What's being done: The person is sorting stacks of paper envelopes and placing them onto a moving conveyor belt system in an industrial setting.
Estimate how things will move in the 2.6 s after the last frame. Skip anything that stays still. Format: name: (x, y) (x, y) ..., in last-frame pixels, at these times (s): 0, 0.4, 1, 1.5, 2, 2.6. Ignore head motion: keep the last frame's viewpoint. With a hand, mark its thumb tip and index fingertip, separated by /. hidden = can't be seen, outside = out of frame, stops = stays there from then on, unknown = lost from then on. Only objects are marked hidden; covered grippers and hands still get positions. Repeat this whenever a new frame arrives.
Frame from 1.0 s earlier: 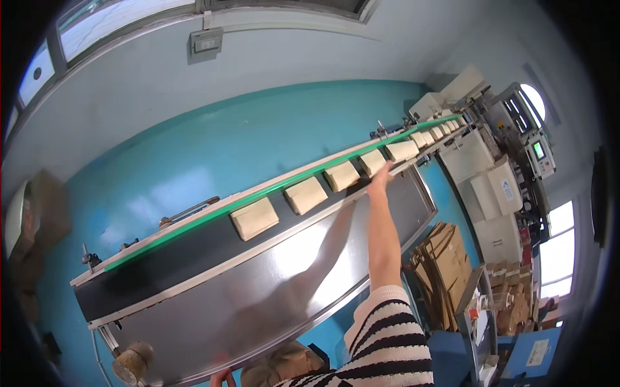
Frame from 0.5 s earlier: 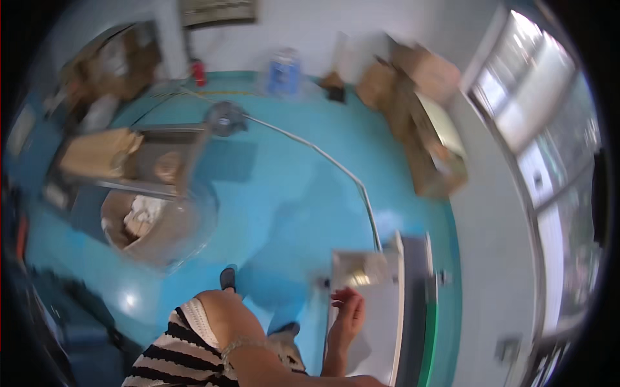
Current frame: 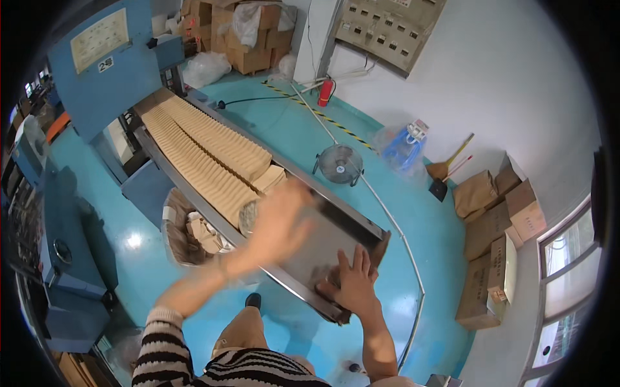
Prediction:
brown tape-wrapped round weight: (330, 281) (352, 281) (324, 262) (318, 207) stops
loose bunch of folded tan papers: (269, 179) (272, 169) (274, 173) (269, 177) (271, 164) (264, 156)
left hand: (307, 228)/(306, 197) (263, 187)/(263, 157) (262, 176)/(267, 171) (256, 171)/(265, 169) (267, 184)/(267, 171) (255, 173)/(256, 157)
right hand: (324, 276)/(339, 258) (283, 169)/(276, 178) (320, 274)/(332, 247) (273, 193)/(275, 186) (276, 166)/(280, 170) (267, 202)/(297, 172)

